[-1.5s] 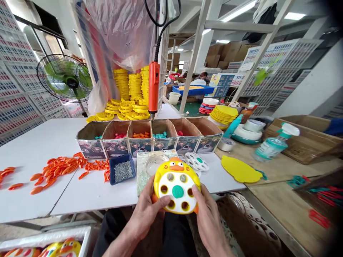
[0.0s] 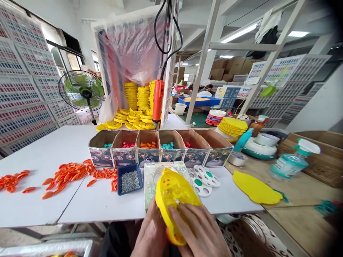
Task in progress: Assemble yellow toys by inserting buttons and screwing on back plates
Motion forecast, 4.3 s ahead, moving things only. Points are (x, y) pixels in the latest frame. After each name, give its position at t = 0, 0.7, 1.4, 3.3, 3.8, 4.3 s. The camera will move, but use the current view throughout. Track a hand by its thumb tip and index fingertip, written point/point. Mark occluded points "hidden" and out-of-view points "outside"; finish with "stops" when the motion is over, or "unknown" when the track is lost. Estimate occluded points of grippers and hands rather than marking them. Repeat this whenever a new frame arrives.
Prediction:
yellow duck toy shell: (176, 203) (178, 194) (168, 181) stops
left hand: (156, 216)/(163, 194) (155, 196)/(153, 186) (156, 195)/(156, 185) unknown
right hand: (181, 231)/(172, 213) (190, 219)/(188, 200) (177, 195)/(178, 183) unknown

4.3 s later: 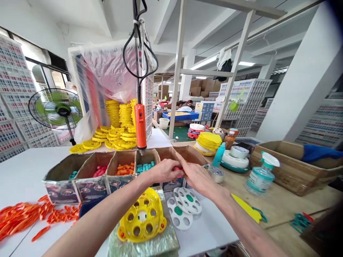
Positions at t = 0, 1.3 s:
small pink-red button: (176, 168) (145, 191)
left hand: (181, 173)/(182, 178) (149, 193)/(150, 188)
right hand: (185, 173)/(177, 154) (160, 191)/(158, 190)

